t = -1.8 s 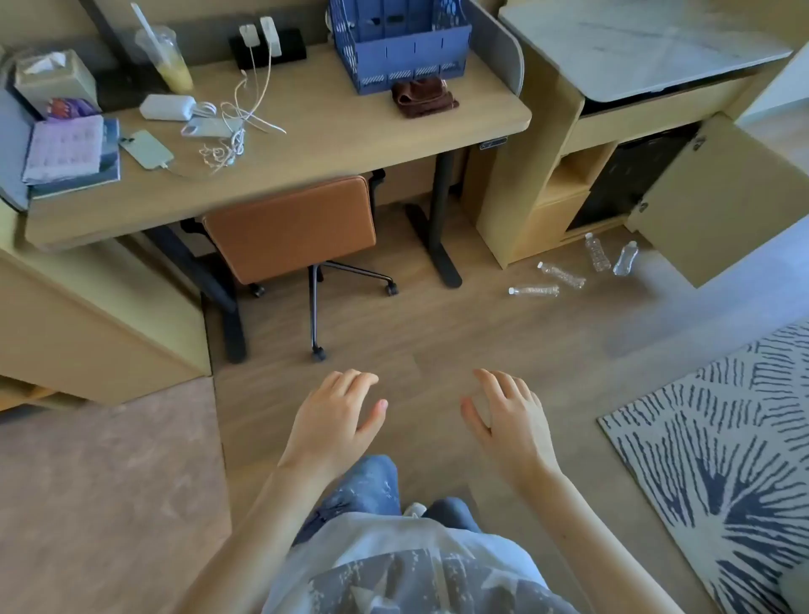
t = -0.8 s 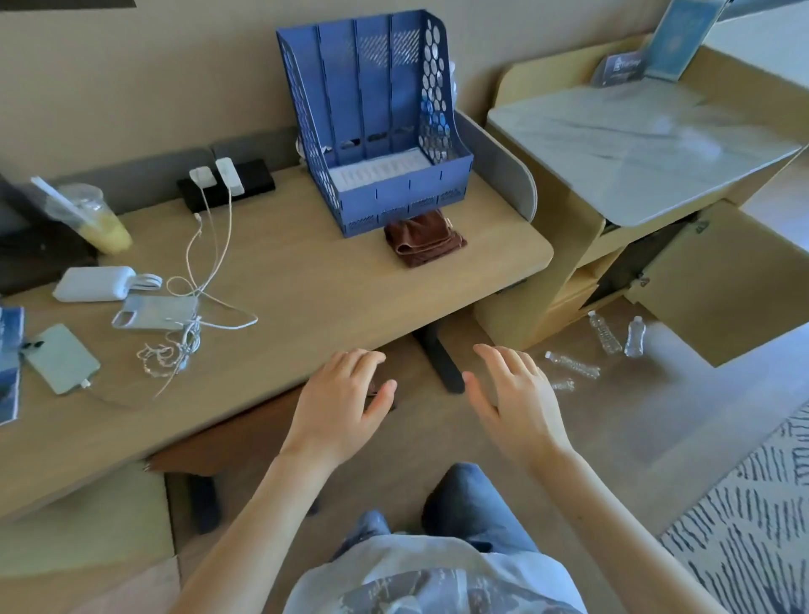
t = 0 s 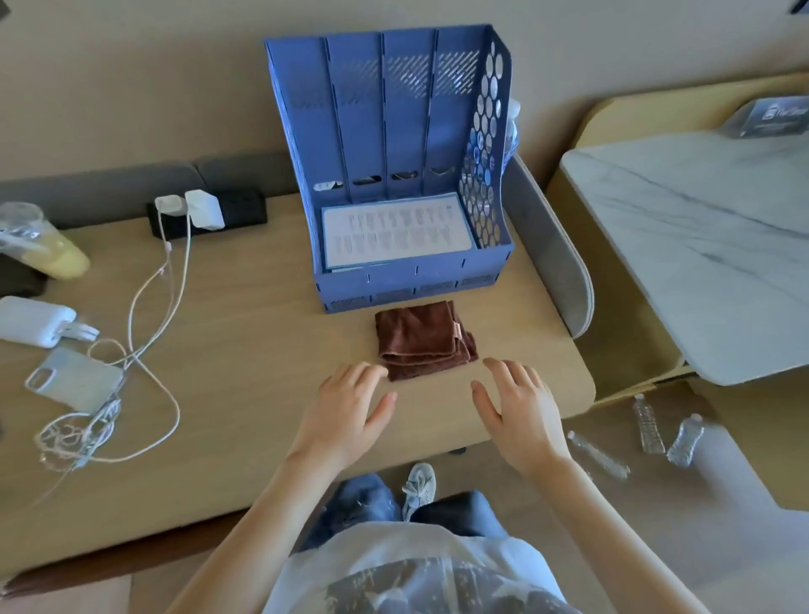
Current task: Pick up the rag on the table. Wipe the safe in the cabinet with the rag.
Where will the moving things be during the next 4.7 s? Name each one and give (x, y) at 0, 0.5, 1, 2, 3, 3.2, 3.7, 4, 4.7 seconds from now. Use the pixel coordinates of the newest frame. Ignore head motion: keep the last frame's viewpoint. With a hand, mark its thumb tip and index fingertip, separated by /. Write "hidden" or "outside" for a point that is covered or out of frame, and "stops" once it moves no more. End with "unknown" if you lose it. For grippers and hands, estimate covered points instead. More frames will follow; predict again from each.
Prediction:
brown rag: (423, 339) (423, 339) (409, 339) (425, 358) (458, 341) (472, 356) (707, 564) outside outside
left hand: (392, 392)/(382, 382) (382, 360)/(375, 353) (373, 346)/(364, 349) (374, 349)/(367, 341) (377, 346)/(371, 336) (393, 354)/(385, 347) (619, 467)/(616, 440) outside outside
right hand: (480, 387)/(490, 368) (444, 343)/(453, 319) (409, 340)/(414, 302) (428, 358)/(421, 315) (457, 349)/(478, 301) (472, 367)/(498, 322) (691, 572)/(788, 563) outside outside

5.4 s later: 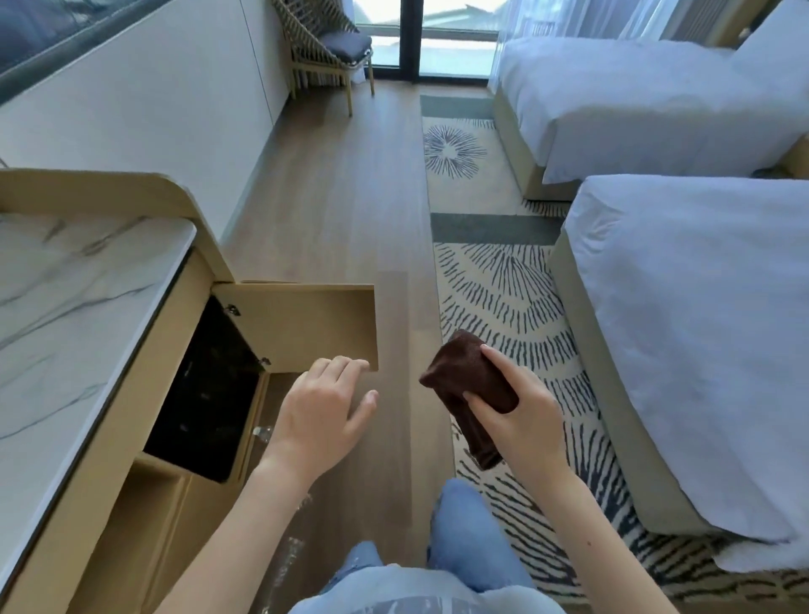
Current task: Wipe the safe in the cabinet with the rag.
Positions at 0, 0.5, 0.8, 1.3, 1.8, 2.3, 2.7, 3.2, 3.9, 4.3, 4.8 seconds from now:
brown rag: (468, 390) (447, 241) (403, 202) (297, 265) (250, 284) (231, 296) (235, 361) (254, 413) (246, 408) (243, 405) (229, 401)
left hand: (367, 397)/(361, 375) (389, 257)/(375, 259) (356, 227)/(339, 237) (276, 329)/(259, 336) (234, 358)/(213, 367) (217, 333)/(187, 338) (224, 395)/(205, 401) (244, 433)/(230, 434) (239, 421)/(212, 422) (198, 443)/(185, 446) (173, 428)/(145, 426)
right hand: (468, 396)/(485, 350) (449, 247)/(449, 213) (409, 209)/(397, 175) (305, 268)/(275, 241) (258, 285)/(224, 259) (241, 297)/(207, 278) (243, 362)/(216, 348) (259, 417)/(239, 409) (252, 412)/(235, 405) (247, 410)/(230, 401) (237, 402)/(216, 395)

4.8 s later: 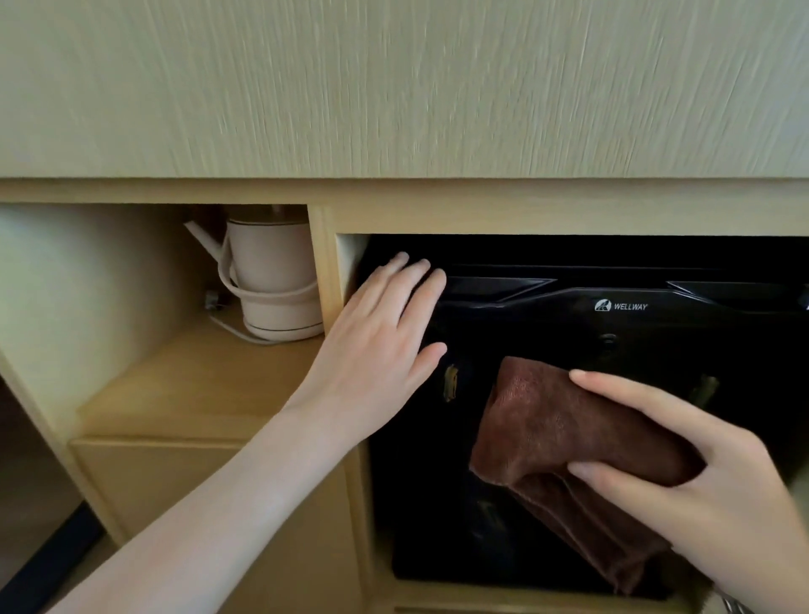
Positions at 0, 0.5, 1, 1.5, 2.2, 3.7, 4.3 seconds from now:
brown rag: (571, 456) (557, 455) (543, 473) (529, 423) (506, 393) (490, 421) (453, 438)
left hand: (436, 341)/(426, 270) (409, 332)/(414, 267) (408, 333)/(417, 270) (401, 338)/(419, 270) (414, 335)/(419, 270) (404, 348)/(419, 290) (394, 353)/(411, 297)
right hand: (581, 499)/(575, 387) (553, 450)/(552, 373) (515, 438)/(529, 402) (517, 382)/(523, 345) (501, 381)/(512, 339) (498, 410)/(486, 378) (434, 451)/(440, 409)

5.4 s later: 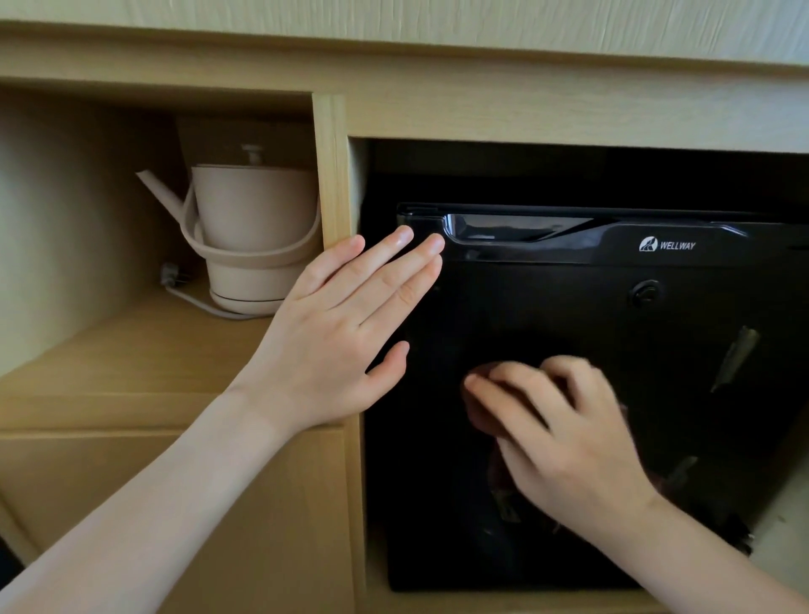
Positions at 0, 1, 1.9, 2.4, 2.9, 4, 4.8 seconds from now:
brown rag: (493, 411) (444, 400) (488, 422) (522, 422) (551, 426) (627, 400) (618, 332)
left hand: (401, 319)/(429, 240) (370, 301)/(414, 232) (430, 321)/(448, 243) (456, 335)/(483, 263) (471, 348)/(505, 280) stops
right hand: (510, 404)/(484, 368) (460, 392)/(437, 357) (498, 423)/(470, 383) (524, 425)/(505, 385) (554, 425)/(534, 387) (624, 385)/(620, 337) (615, 325)/(624, 269)

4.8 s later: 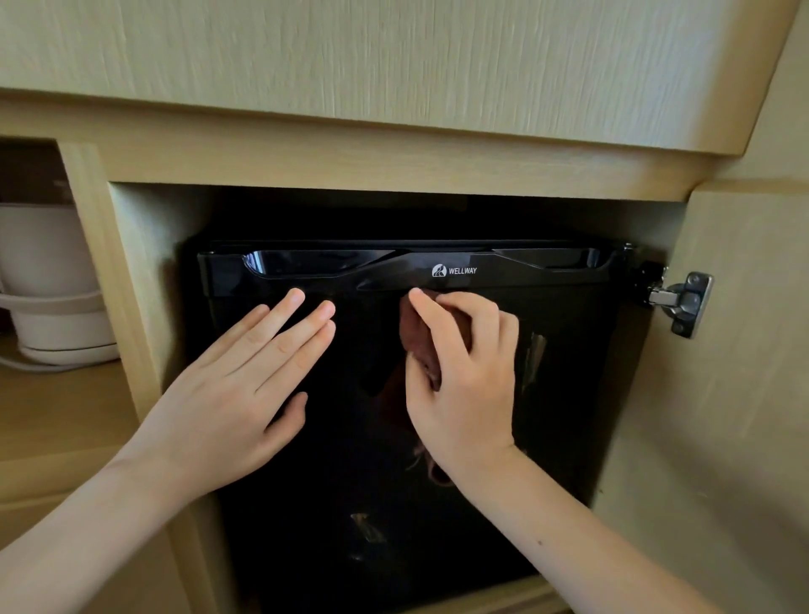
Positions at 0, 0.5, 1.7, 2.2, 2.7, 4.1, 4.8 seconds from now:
brown rag: (427, 348) (455, 389) (537, 364) (477, 373) (480, 413) (533, 410) (500, 487)
left hand: (304, 377)/(326, 312) (395, 367)/(425, 303) (399, 362)/(422, 297) (399, 361)/(422, 296) (401, 360)/(424, 296) (381, 377)/(409, 317) (372, 414)/(411, 370)
right hand: (425, 342)/(427, 292) (451, 383)/(463, 330) (545, 333)/(553, 297) (467, 351)/(478, 312) (481, 384)/(490, 349) (534, 378)/(544, 354) (500, 475)/(488, 454)

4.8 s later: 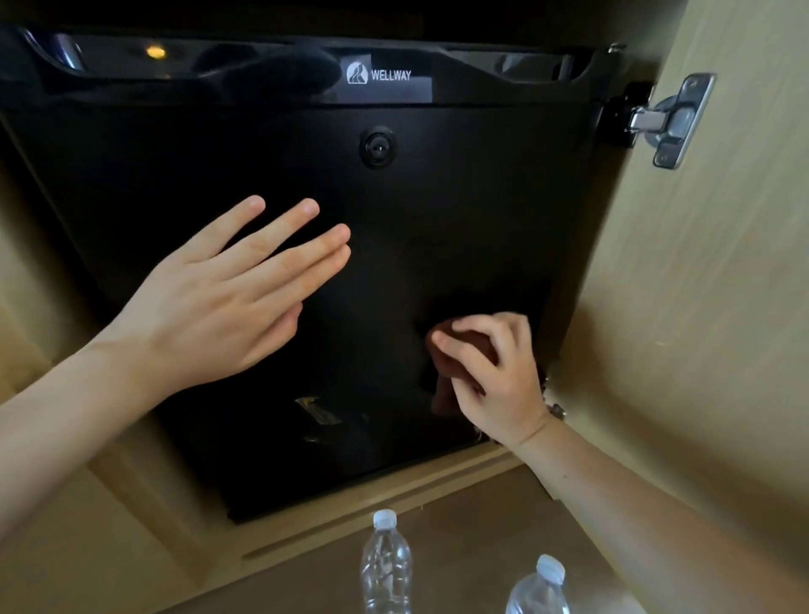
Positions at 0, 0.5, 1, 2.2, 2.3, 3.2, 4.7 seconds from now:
brown rag: (455, 361) (458, 342) (475, 347) (452, 394) (463, 383) (487, 343) (395, 431)
left hand: (299, 288)/(338, 230) (334, 290)/(372, 231) (385, 306)/(421, 235) (389, 307)/(422, 234) (387, 308)/(422, 236) (383, 306)/(420, 235) (272, 326)/(311, 260)
right hand: (454, 349)/(442, 330) (465, 322)/(460, 292) (476, 316)/(486, 291) (450, 390)/(446, 365) (464, 363)/(472, 338) (490, 312)/(506, 292) (391, 422)/(365, 413)

